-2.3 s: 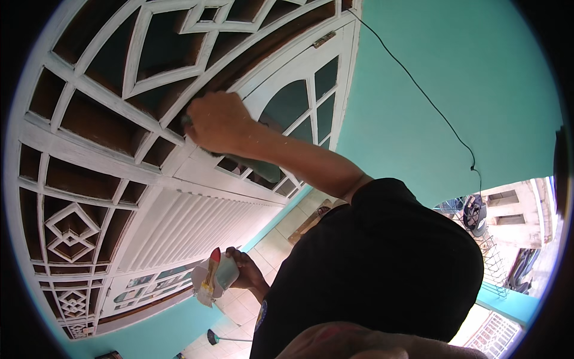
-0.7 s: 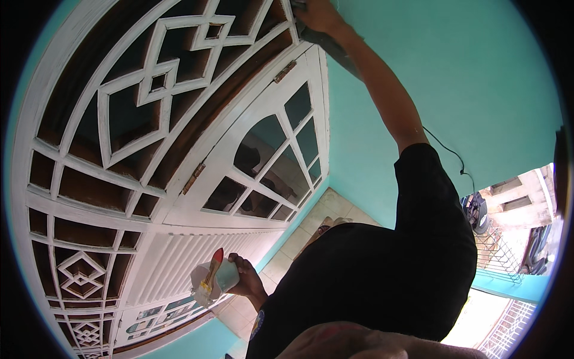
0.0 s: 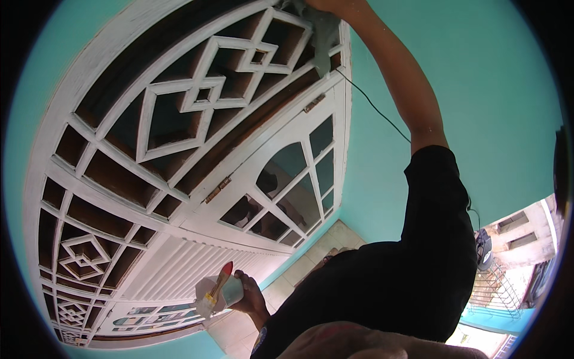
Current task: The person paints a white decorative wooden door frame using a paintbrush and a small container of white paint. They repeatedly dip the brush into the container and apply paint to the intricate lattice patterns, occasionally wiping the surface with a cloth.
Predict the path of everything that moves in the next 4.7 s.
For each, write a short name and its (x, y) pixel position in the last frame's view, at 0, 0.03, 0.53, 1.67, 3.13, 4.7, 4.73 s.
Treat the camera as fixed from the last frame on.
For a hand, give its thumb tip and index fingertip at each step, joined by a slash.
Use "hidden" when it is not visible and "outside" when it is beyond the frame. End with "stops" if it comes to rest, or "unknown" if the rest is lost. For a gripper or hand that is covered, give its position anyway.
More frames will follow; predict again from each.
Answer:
gray-green cloth: (321, 31) (335, 28) (228, 82) (147, 166) (110, 265) (84, 282) (83, 281)
small white paint container: (220, 293) (220, 294) (218, 298) (214, 316) (222, 345) outside outside
red-tipped paintbrush: (216, 288) (220, 290) (216, 294) (214, 310) (221, 339) outside outside
left hand: (217, 301)/(229, 271) (217, 304)/(228, 273) (212, 308)/(221, 278) (211, 331)/(211, 304) (224, 358)/(217, 337) outside outside
right hand: outside outside (167, 55)/(178, 50) (92, 112)/(98, 106) (90, 250)/(75, 226) (64, 283)/(58, 280) (70, 283)/(65, 281)

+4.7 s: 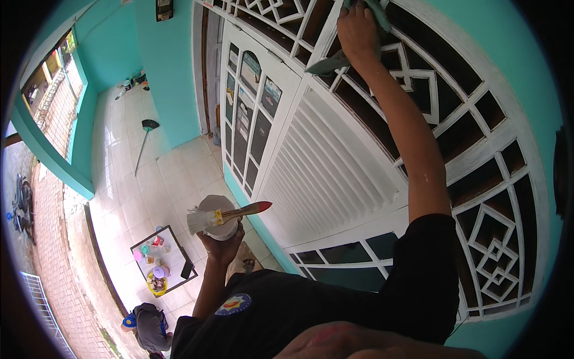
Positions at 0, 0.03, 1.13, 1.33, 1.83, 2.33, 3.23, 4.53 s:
gray-green cloth: (345, 49) (344, 48) (282, 134) (313, 82) (277, 234) (243, 253) (290, 273) (262, 263)
small white paint container: (218, 217) (217, 218) (190, 227) (191, 219) (212, 189) (319, 190) (377, 270) (358, 278)
red-tipped paintbrush: (229, 215) (228, 215) (196, 220) (193, 211) (215, 174) (328, 186) (399, 281) (382, 282)
left hand: (199, 222)/(226, 210) (200, 222)/(225, 210) (178, 235)/(198, 217) (177, 230)/(199, 208) (202, 194)/(227, 184) (303, 193)/(329, 194) (370, 255)/(383, 270) (348, 261)/(364, 272)
right hand: (346, 19)/(349, 11) (342, 27)/(345, 20) (311, 105)/(313, 93) (322, 81)/(334, 73) (268, 217)/(267, 211) (236, 265)/(230, 251) (408, 294)/(410, 287) (379, 285)/(389, 282)

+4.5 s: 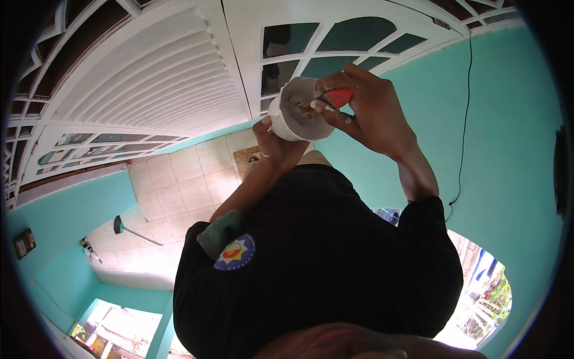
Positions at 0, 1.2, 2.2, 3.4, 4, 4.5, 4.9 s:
gray-green cloth: (220, 233) (211, 214) (246, 213) (267, 198) (266, 201) (260, 210) (248, 221)
small white paint container: (300, 109) (292, 94) (297, 84) (313, 78) (313, 80) (302, 83) (290, 89)
red-tipped paintbrush: (321, 103) (380, 104) (454, 29) (436, 26) (476, 47) (454, 27) (445, 20)
left hand: (267, 114)/(299, 95) (272, 97)/(302, 86) (282, 93)/(308, 77) (297, 85)/(322, 72) (298, 87)/(323, 74) (285, 89)/(313, 76) (273, 95)/(302, 79)
right hand: (324, 109)/(330, 93) (393, 99)/(397, 98) (450, 32)/(455, 42) (438, 36)/(444, 40) (467, 42)/(470, 49) (442, 30)/(446, 37) (441, 30)/(450, 35)

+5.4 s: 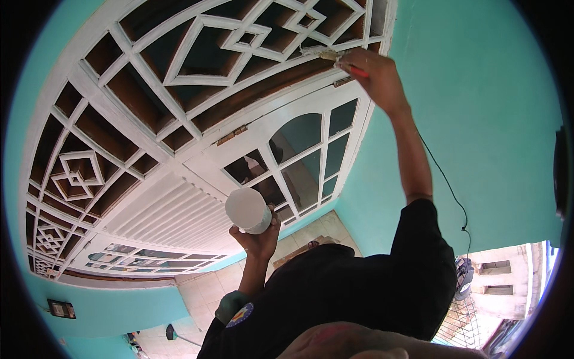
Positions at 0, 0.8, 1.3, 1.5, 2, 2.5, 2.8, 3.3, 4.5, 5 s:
gray-green cloth: (230, 305) (229, 305) (228, 295) (229, 293) (228, 303) (231, 312) (232, 320) (246, 340) (218, 312) (224, 310)
small white paint container: (248, 210) (245, 212) (256, 202) (267, 200) (247, 202) (230, 208) (223, 221) (214, 246) (190, 227) (169, 235)
red-tipped paintbrush: (337, 60) (365, 61) (343, 144) (324, 164) (308, 188) (297, 196) (267, 194) (197, 238) (209, 213) (183, 219)
left hand: (236, 221)/(255, 200) (231, 219)/(249, 200) (241, 209)/(261, 192) (251, 206)/(272, 192) (232, 214)/(251, 195) (218, 221)/(236, 200) (213, 233)/(230, 213) (218, 253)/(221, 239) (185, 240)/(199, 213) (166, 248)/(174, 220)
right hand: (344, 67)/(341, 59) (374, 62)/(378, 56) (360, 150)/(359, 151) (341, 170)/(343, 168) (313, 202)/(316, 192) (307, 206)/(307, 200) (285, 199)/(283, 195) (228, 229)/(226, 229) (251, 296)/(253, 293) (251, 312)/(251, 312)

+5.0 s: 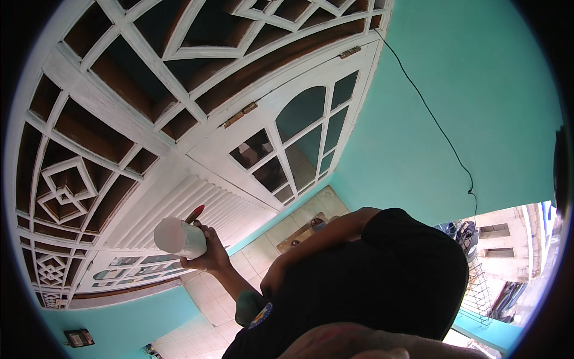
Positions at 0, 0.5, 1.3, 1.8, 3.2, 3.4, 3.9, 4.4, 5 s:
gray-green cloth: (248, 306) (306, 234) (338, 27) (347, 91) (334, 194) (343, 173) (382, 121) (331, 60) (322, 62)
small white paint container: (180, 238) (182, 230) (182, 235) (183, 232) (182, 229) (182, 229) (182, 232) (186, 239) (183, 252)
red-tipped paintbrush: (193, 216) (195, 209) (195, 213) (196, 208) (198, 204) (198, 204) (198, 207) (200, 214) (196, 226)
left hand: (181, 253)/(182, 219) (185, 247)/(184, 214) (183, 249)/(185, 214) (186, 247)/(186, 213) (183, 250)/(186, 208) (184, 248)/(187, 207) (186, 240)/(189, 211) (187, 258)/(188, 218) (186, 272)/(185, 232)
right hand: (277, 302)/(276, 302) (330, 207)/(307, 212) (317, 40)/(321, 20) (368, 65)/(370, 54) (334, 195)/(335, 198) (347, 178)/(355, 177) (405, 86)/(390, 84) (316, 26)/(320, 22) (330, 34)/(323, 19)

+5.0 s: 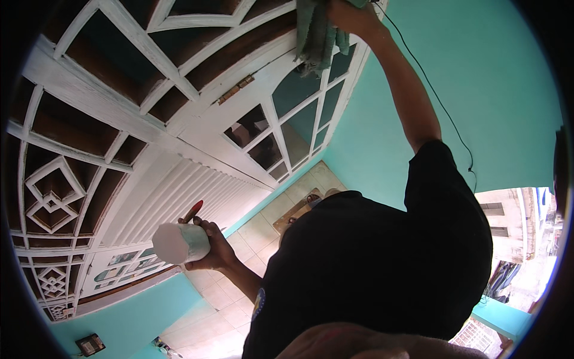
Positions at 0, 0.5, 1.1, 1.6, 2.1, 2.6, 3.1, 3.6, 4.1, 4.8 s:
gray-green cloth: (319, 34) (322, 40) (325, 41) (329, 45) (373, 131) (367, 142) (348, 59) (340, 25) (290, 43) (346, 99)
small white paint container: (180, 243) (173, 267) (176, 271) (173, 251) (184, 245) (192, 225) (192, 229) (194, 230) (195, 209) (197, 244)
red-tipped paintbrush: (191, 214) (177, 234) (179, 240) (183, 220) (199, 216) (210, 196) (210, 197) (210, 198) (215, 181) (210, 214)
left hand: (185, 265)/(180, 221) (182, 286)/(169, 242) (179, 290)/(170, 250) (177, 268)/(172, 225) (190, 261)/(187, 220) (192, 249)/(195, 199) (197, 243)/(197, 200) (197, 250)/(195, 203) (201, 225)/(204, 186) (199, 263)/(197, 219)
right hand: (329, 6)/outside (325, 5)/outside (304, 7)/outside outside (390, 110)/(383, 100) (378, 104)/(366, 100) (369, 39)/(350, 31) (330, 18)/(334, 8) (288, 48)/(284, 35) (357, 101)/(348, 79)

